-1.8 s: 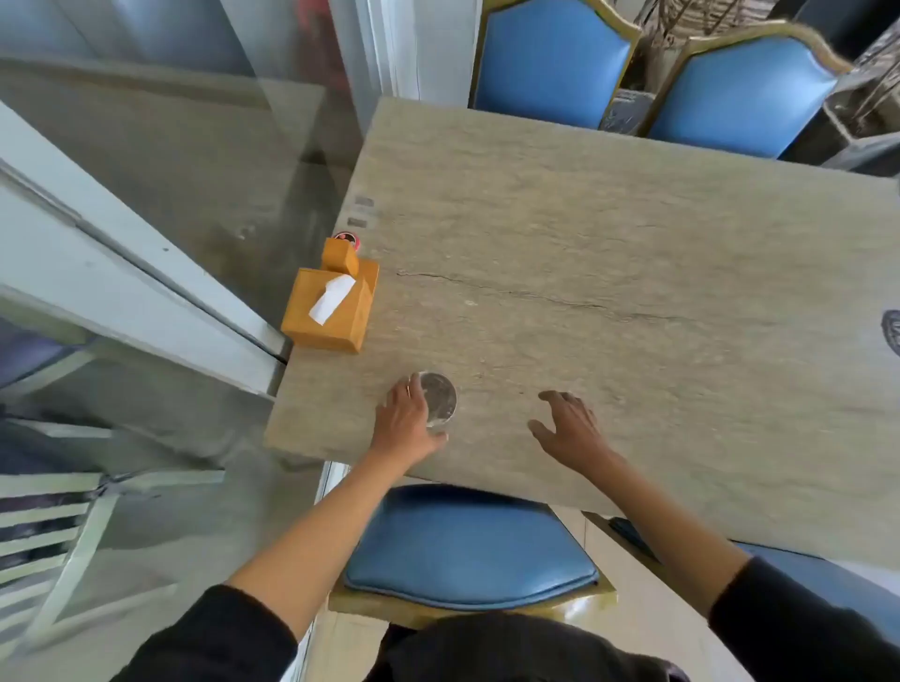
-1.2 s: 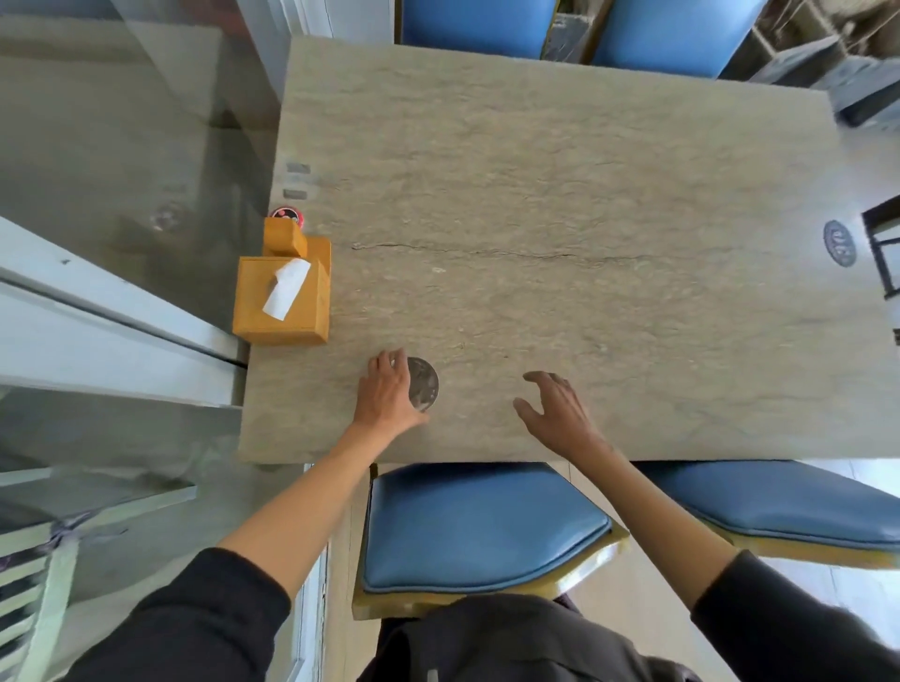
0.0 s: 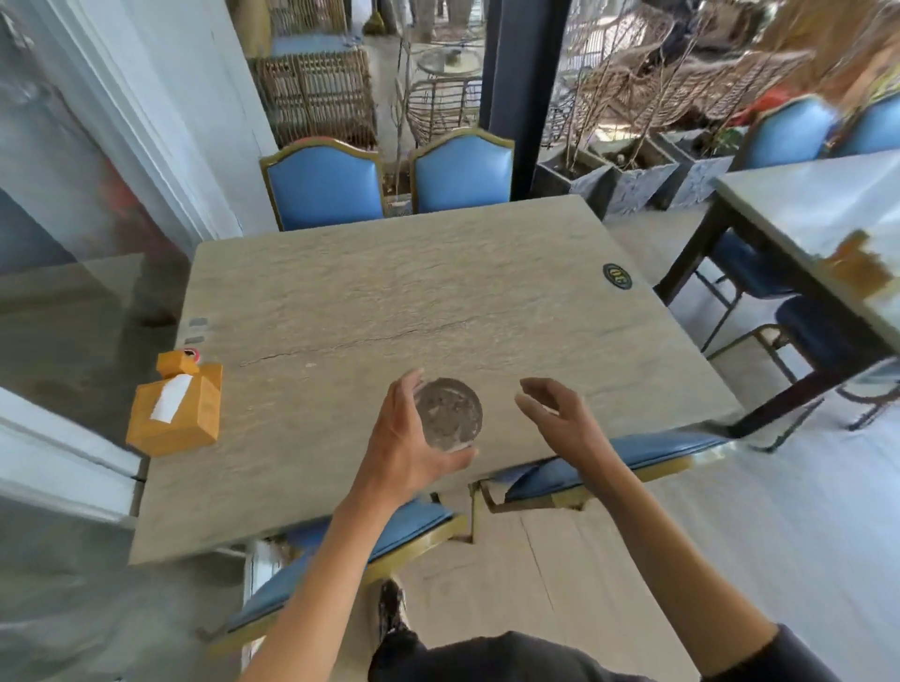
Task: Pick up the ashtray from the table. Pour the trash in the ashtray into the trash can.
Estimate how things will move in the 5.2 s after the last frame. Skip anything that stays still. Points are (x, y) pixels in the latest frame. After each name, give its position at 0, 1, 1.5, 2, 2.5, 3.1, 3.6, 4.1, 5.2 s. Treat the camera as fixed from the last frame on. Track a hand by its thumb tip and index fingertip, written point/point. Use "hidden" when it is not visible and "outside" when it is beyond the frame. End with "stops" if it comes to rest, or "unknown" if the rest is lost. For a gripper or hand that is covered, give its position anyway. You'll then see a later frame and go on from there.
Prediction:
round metal ashtray: (447, 415) (804, 375) (884, 354) outside (894, 277) (838, 255) (751, 288) (693, 330) (659, 352)
left hand: (481, 453)/(422, 368) (846, 414)/(793, 319) outside/(876, 304) outside outside/(866, 254) (829, 280)/(791, 268) (770, 308)/(744, 308) (696, 355)/(678, 357) (670, 377)/(654, 379)
right hand: (518, 395)/(518, 383) (845, 365)/(798, 368) outside/(851, 352) outside outside/(860, 266) (838, 243)/(828, 248) (753, 271)/(732, 289) (691, 319)/(679, 329) (650, 343)/(648, 347)

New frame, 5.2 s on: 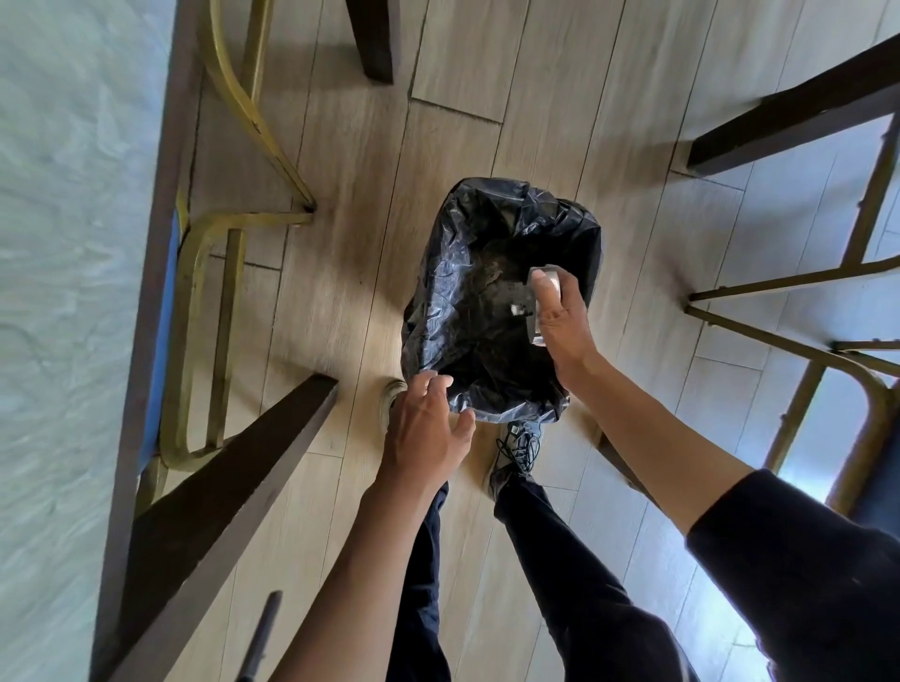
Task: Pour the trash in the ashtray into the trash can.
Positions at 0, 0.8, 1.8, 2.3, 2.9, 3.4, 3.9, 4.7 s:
round metal ashtray: (543, 305) (543, 320) (515, 318) (503, 317) (538, 319) (504, 326) (506, 354) (552, 305)
left hand: (469, 405)/(448, 376) (429, 377)/(411, 360) stops
right hand: (537, 274)/(538, 272) (537, 289)/(535, 293) (492, 342)/(527, 289) (478, 347)/(511, 289) (557, 295)/(520, 299) (474, 350)/(508, 301) (483, 385)/(510, 332) (520, 332)/(563, 288)

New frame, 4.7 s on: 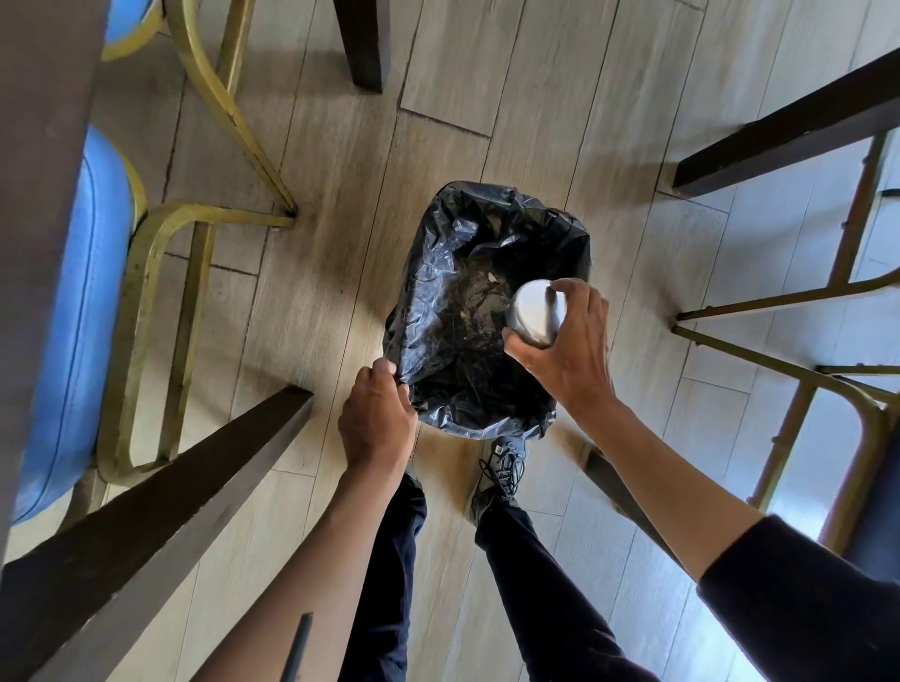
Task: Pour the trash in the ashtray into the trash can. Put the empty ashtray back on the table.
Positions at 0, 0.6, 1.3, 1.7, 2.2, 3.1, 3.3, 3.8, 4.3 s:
round metal ashtray: (537, 312) (532, 324) (523, 352) (524, 365) outside hidden hidden hidden hidden
left hand: (401, 384)/(391, 368) (400, 383)/(391, 368) (409, 387)/(388, 363) (479, 374)/(476, 363) outside/(688, 619) unknown
right hand: (504, 339)/(550, 294) (500, 349)/(548, 300) (524, 331)/(512, 325) (568, 339)/(520, 344) outside/(857, 654) unknown

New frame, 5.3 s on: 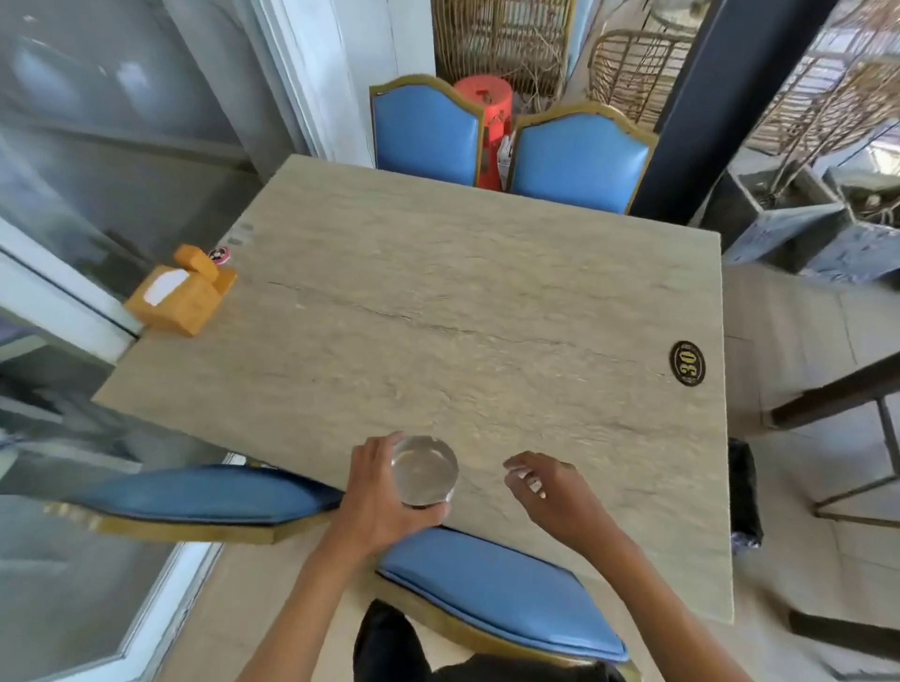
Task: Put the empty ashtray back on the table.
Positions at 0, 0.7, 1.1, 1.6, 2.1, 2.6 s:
round metal ashtray: (423, 471) (399, 353) (410, 319) (426, 286) (436, 281) (433, 288)
left hand: (448, 513)/(411, 438) (404, 377)/(396, 334) (414, 344)/(406, 305) (430, 309)/(422, 272) (441, 306)/(431, 266) (437, 315)/(421, 263)
right hand: (510, 476)/(504, 469) (436, 386)/(455, 367) (406, 403)/(449, 353) stops

